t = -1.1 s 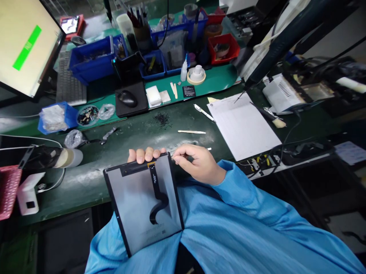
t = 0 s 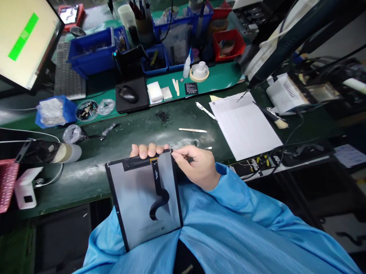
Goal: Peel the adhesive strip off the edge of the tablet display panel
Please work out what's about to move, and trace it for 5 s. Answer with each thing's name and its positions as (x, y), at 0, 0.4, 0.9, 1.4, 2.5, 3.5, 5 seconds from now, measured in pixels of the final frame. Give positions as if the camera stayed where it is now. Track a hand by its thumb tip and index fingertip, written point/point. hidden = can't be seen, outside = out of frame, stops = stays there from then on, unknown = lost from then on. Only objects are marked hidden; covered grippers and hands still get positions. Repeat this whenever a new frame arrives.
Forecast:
tablet display panel with black flex cable: (145, 199) (145, 199) (144, 200) (145, 200) (145, 199) (146, 200) (129, 218)
left hand: (135, 144)/(141, 162) (135, 144)/(142, 161) (135, 144)/(142, 162) (135, 145)/(143, 161) (136, 145)/(144, 160) (134, 146)/(142, 161) (108, 159)/(112, 175)
right hand: (174, 154)/(173, 157) (175, 154)/(174, 156) (175, 154)/(176, 157) (177, 155)/(177, 157) (179, 155)/(179, 159) (181, 149)/(177, 147) (154, 91)/(154, 91)

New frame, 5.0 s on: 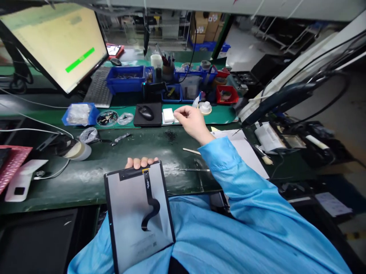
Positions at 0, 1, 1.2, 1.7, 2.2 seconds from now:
tablet display panel with black flex cable: (140, 215) (147, 212) (146, 213) (148, 202) (148, 201)
left hand: (129, 160)/(133, 173) (145, 156)/(147, 168) (143, 157)/(150, 167) (143, 157)/(152, 165) (144, 157)/(152, 165)
right hand: (174, 116)/(174, 116) (171, 165)/(178, 171) (170, 166)/(178, 173) (172, 166)/(178, 172) (174, 166)/(178, 172)

